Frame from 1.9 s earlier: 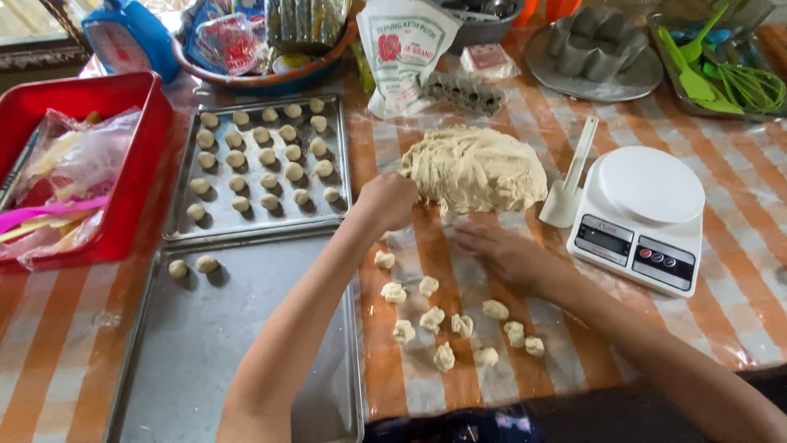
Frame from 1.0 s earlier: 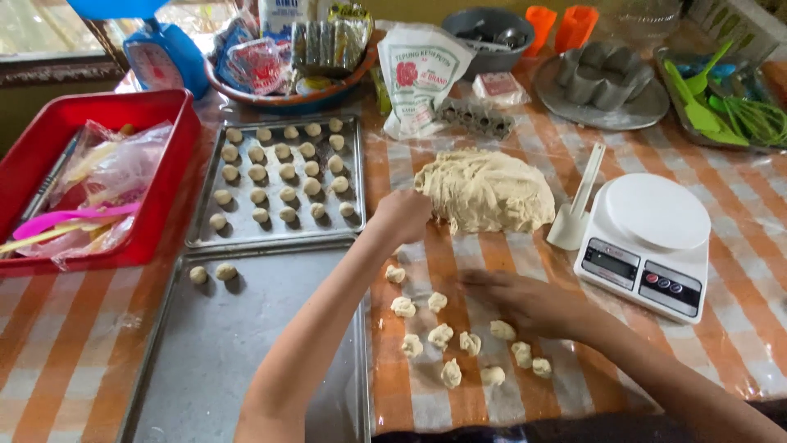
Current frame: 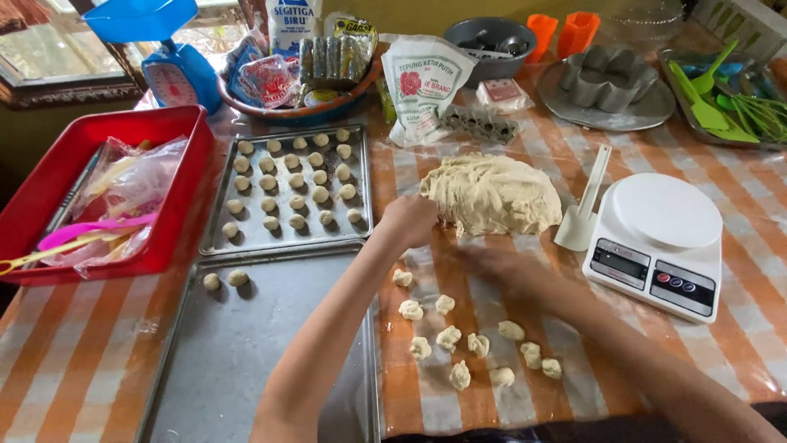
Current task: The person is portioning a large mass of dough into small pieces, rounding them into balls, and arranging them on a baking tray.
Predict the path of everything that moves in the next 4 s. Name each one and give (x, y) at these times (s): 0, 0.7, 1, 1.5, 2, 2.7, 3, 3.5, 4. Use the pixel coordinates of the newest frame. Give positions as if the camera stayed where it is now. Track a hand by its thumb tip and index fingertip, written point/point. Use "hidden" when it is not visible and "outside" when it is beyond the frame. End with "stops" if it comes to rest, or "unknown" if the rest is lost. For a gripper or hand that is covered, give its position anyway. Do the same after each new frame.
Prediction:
left hand: (421, 230)/(422, 223) (421, 232)/(423, 227) (418, 250)/(417, 249) (391, 254)/(403, 247) (409, 257)/(414, 237) (410, 265)/(417, 250) (420, 263)/(423, 255) (491, 287)/(489, 277) (347, 243)/(358, 234)
right hand: (486, 278)/(454, 267) (464, 282)/(451, 253) (482, 277)/(469, 256) (495, 303)/(468, 293) (485, 277)/(469, 260) (476, 286)/(452, 271) (484, 278)/(463, 257) (547, 243)/(519, 238) (544, 252)/(522, 250)

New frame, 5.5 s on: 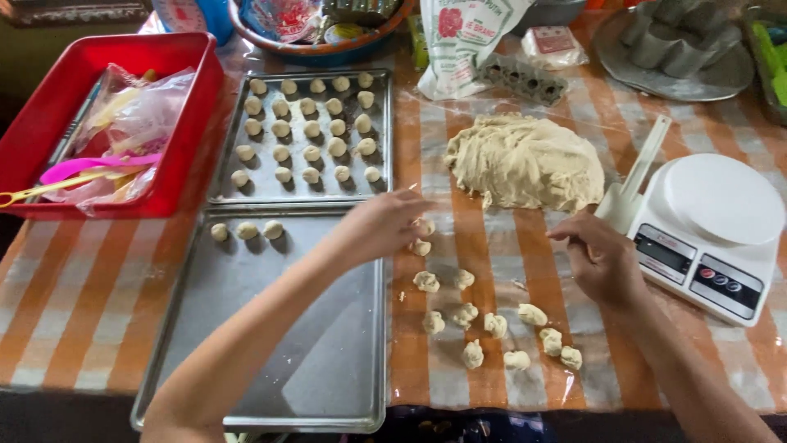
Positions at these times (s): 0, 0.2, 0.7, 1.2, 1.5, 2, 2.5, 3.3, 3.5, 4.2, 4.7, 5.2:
small dough ball: (423, 228) (449, 220) (483, 237) (525, 259) hidden hidden hidden hidden hidden hidden hidden hidden
left hand: (422, 234)/(433, 214) (448, 229)/(449, 221) (477, 265)/(488, 252) (517, 271)/(535, 247) (434, 207)/(438, 199) (432, 201)/(435, 201) (434, 198)/(436, 198) (425, 236)/(422, 236) (426, 242)/(423, 236) (431, 239)/(425, 237) (433, 235)/(424, 236) (437, 232)/(429, 235)
right hand: (569, 237)/(549, 237) (568, 233)/(548, 236) (550, 243)/(533, 242) (520, 270)/(521, 232) (525, 282)/(507, 266) (527, 261)/(506, 235) (519, 276)/(512, 257) (522, 260)/(507, 244) (525, 283)/(502, 255) (530, 288)/(507, 260) (537, 265)/(516, 233) (513, 268)/(495, 237)

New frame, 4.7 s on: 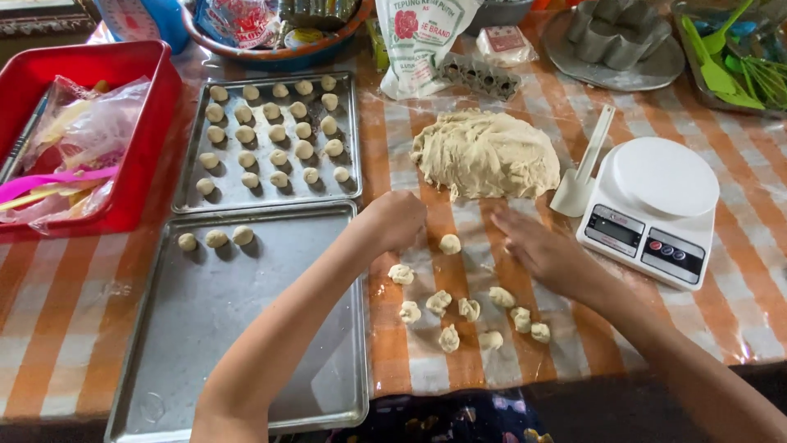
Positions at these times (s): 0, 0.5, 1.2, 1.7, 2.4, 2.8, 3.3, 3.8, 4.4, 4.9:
left hand: (405, 232)/(397, 234) (409, 229)/(401, 233) (409, 234)/(398, 237) (408, 230)/(397, 236) (411, 234)/(402, 233) (410, 230)/(402, 233) (428, 244)/(414, 230) (503, 257)/(504, 268) (274, 232)/(287, 221) (273, 246)/(280, 232)
right hand: (503, 251)/(482, 223) (482, 257)/(464, 228) (483, 253)/(462, 229) (475, 268)/(451, 241) (477, 254)/(458, 231) (478, 256)/(452, 229) (491, 243)/(467, 231) (554, 190)/(529, 194) (549, 198)/(526, 199) (543, 200)/(522, 200)

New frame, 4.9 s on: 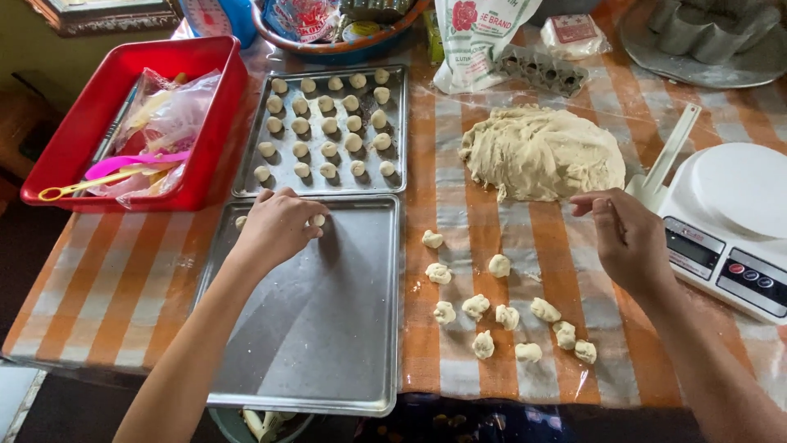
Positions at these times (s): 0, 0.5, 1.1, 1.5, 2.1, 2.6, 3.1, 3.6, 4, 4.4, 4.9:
small dough piece: (438, 273) (438, 273) (438, 273) (437, 273) (435, 272) (455, 209) (446, 207) stops
small dough piece: (444, 313) (444, 313) (444, 313) (444, 313) (444, 313) (444, 313) (444, 313) (444, 313) (438, 314) (441, 280) (444, 240)
left hand: (318, 231)/(326, 218) (424, 269)/(446, 258) (509, 242)/(523, 227) (444, 292)/(460, 285) (432, 289)/(448, 274) (451, 215)/(456, 210) (491, 261)/(489, 254) (465, 280)/(473, 267) (430, 311)/(437, 311) (431, 275)/(447, 269) (474, 321)/(490, 310)
right hand: (599, 203)/(575, 201) (571, 211)/(556, 209) (549, 222)/(528, 205) (551, 253)/(533, 238) (541, 267)/(524, 240) (557, 266)/(542, 244) (535, 270)/(518, 252) (551, 278)/(529, 249) (545, 257)/(529, 221) (540, 282)/(515, 256) (540, 271)/(523, 246)

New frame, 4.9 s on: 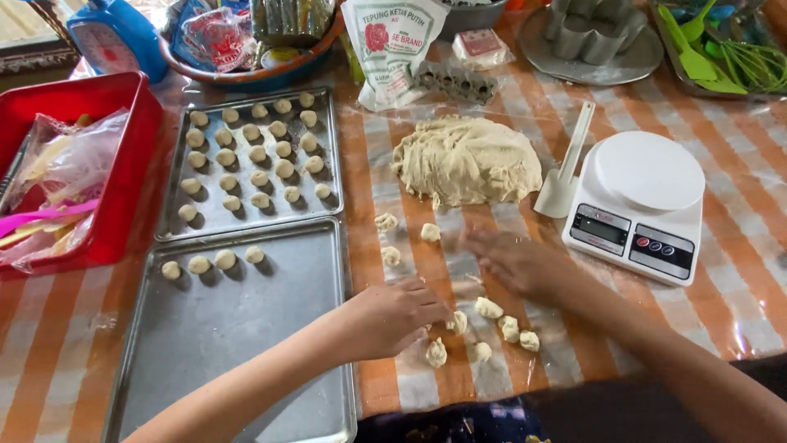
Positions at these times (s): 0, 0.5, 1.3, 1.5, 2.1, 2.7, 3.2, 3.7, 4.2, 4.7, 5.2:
small dough piece: (425, 326) (422, 290) (426, 266) stops
small dough piece: (478, 352) (478, 352) (478, 352) (478, 352) (478, 352) (478, 352) (478, 352) (482, 344) (433, 328) (382, 313) (382, 313)
left hand: (427, 330)/(441, 316) (425, 297)/(434, 297) (440, 324)/(470, 320) (439, 310)/(452, 303) (414, 239)/(412, 226) (393, 274)/(405, 270) (384, 220)/(393, 205) (455, 353)/(487, 355) (377, 314)/(404, 315) (469, 331)/(500, 313) (439, 312)/(468, 292)
right hand: (481, 270)/(463, 248) (486, 256)/(466, 231) (478, 250)/(466, 219) (468, 262)/(444, 241) (486, 280)/(464, 256) (483, 280)/(455, 257) (488, 269)/(468, 243) (480, 251)/(458, 220) (472, 262)/(447, 232) (482, 285)/(450, 249) (477, 271)/(452, 238)

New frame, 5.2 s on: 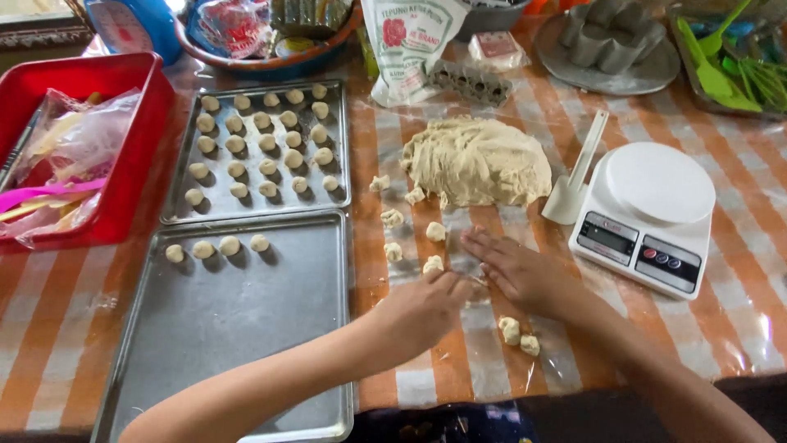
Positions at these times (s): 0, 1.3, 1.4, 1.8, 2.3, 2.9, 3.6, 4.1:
small dough piece: (509, 330) hidden hidden (479, 304) stops
left hand: (444, 312)/(473, 293) (461, 321)/(472, 318) (463, 310)/(471, 310) (468, 336)/(474, 333) (449, 258)/(452, 254) (455, 262)/(454, 259) (445, 261)/(445, 260) (446, 261)/(452, 256)
right hand: (484, 272)/(460, 239) (491, 257)/(468, 231) (493, 264)/(471, 238) (482, 281)/(458, 254) (489, 259)/(466, 232) (494, 298)/(460, 270) (484, 293)/(479, 284) (495, 260)/(486, 249)

